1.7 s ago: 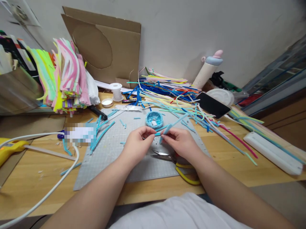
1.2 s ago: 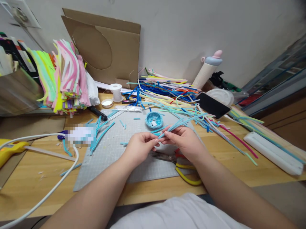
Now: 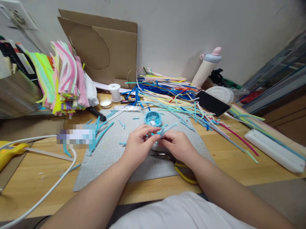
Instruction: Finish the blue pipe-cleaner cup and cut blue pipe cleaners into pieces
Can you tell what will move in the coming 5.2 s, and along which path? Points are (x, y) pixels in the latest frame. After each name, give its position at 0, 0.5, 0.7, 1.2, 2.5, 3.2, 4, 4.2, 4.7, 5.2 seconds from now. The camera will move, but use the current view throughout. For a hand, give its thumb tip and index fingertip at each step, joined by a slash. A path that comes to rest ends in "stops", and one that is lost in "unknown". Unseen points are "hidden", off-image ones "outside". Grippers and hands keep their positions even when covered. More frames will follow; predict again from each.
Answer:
scissors with red and yellow handles: (175, 162) (175, 162) (175, 162) (175, 162) (178, 161) (184, 163) (182, 165) (183, 166) (185, 161) (181, 163)
bunch of light blue pipe cleaner pieces: (160, 134) (162, 135) (162, 135) (159, 131) (145, 140) (149, 158) (146, 170) (144, 172) (140, 169) (142, 154)
left hand: (160, 136)/(161, 131) (161, 137)/(167, 137) (162, 138)/(168, 137) (160, 136)/(166, 138) (148, 127)/(148, 131) (160, 138)/(156, 143) (164, 149)/(162, 154) (164, 150)/(162, 155) (160, 145)/(156, 151) (151, 130)/(149, 135)
right hand: (158, 139)/(157, 143) (155, 143)/(152, 147) (155, 143)/(153, 148) (156, 143)/(151, 146) (193, 169)/(180, 158) (188, 188)/(181, 166) (178, 174)/(185, 175) (175, 172)/(184, 178) (176, 168)/(188, 173) (177, 148)/(170, 148)

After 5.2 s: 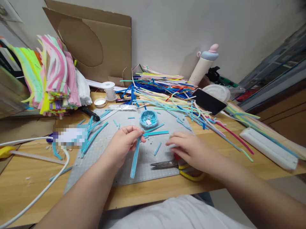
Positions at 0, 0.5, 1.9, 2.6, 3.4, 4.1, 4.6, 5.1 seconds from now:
bunch of light blue pipe cleaner pieces: (136, 156) (136, 176) (158, 132) (169, 130) (164, 132) (163, 134) (161, 128) (155, 140)
short blue pipe cleaner offcut: (157, 149) (131, 129) hidden hidden hidden hidden hidden hidden
left hand: (146, 130)/(143, 136) (146, 148)/(145, 153) (161, 137)/(158, 141) (147, 131)/(146, 131) (159, 140)/(160, 141) (165, 148)/(165, 156) (152, 136)/(151, 133) (151, 140)/(152, 140)
right hand: (172, 149)/(166, 149) (135, 129)/(134, 131) (157, 134)/(158, 137) (166, 129)/(167, 132) (161, 132)/(161, 132) (162, 138)/(156, 138) (158, 136)/(157, 138) (161, 143)/(159, 144)

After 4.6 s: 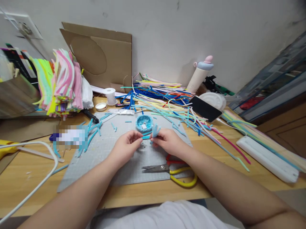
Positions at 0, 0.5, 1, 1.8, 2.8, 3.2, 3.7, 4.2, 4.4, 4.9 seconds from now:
bunch of light blue pipe cleaner pieces: (154, 132) (148, 143) (146, 148) stops
bunch of blue pipe cleaner pieces: (145, 137) (145, 137) (145, 137) (144, 134) (144, 134) (145, 134) (156, 140) (151, 135) (149, 138) (163, 120)
single blue pipe cleaner piece: (150, 133) (150, 133) (150, 133) hidden (199, 95) hidden hidden hidden hidden hidden
left hand: (145, 139)/(144, 137) (144, 143)/(145, 143) (138, 149)/(139, 149) (136, 137)/(138, 136) (129, 130)/(130, 130) (135, 137)/(136, 133) (145, 137)/(146, 141) (137, 128)/(134, 122) (142, 129)/(143, 132) (137, 126)/(138, 128)
right hand: (151, 140)/(150, 141) (154, 147)/(152, 148) (155, 134)/(153, 130) (152, 136)/(152, 136) (203, 98)/(203, 95) (161, 119)/(162, 115) (149, 132)/(147, 131) (148, 135)/(149, 133) (146, 139)/(146, 137) (158, 122)/(158, 122)

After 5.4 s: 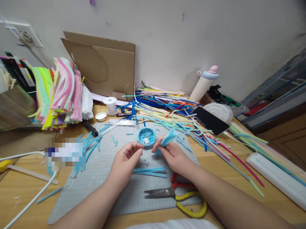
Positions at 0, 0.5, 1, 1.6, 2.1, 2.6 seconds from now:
bunch of blue pipe cleaner pieces: (167, 140) (162, 138) (164, 135) (162, 137) (162, 137) (149, 145)
left hand: (143, 149)/(143, 147) (169, 144)/(169, 146) (172, 141)/(171, 138) (167, 140)/(167, 142) (169, 142)/(168, 144) (145, 145)/(141, 144)
right hand: (159, 146)/(155, 150) (157, 151)/(149, 146) (156, 152)/(149, 149) (157, 150)/(152, 152) (157, 150)/(152, 150) (160, 142)/(154, 144)

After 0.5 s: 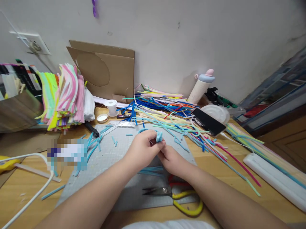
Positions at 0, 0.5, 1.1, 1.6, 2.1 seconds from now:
bunch of blue pipe cleaner pieces: (159, 138) (161, 136) (159, 137) (160, 137) (147, 145)
left hand: (165, 143)/(166, 145) (168, 140)/(167, 137) (164, 140)/(164, 142) (165, 142)/(164, 144) (143, 145)/(140, 144)
right hand: (155, 150)/(148, 146) (154, 152)/(148, 149) (155, 150)/(150, 152) (155, 150)/(150, 150) (158, 142)/(153, 144)

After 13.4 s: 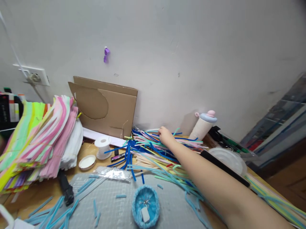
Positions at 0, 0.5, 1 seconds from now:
long light blue pipe cleaner: (155, 130) (162, 121) (159, 164)
right hand: (156, 135)/(157, 132) (161, 121)/(162, 119) (166, 174)/(171, 182)

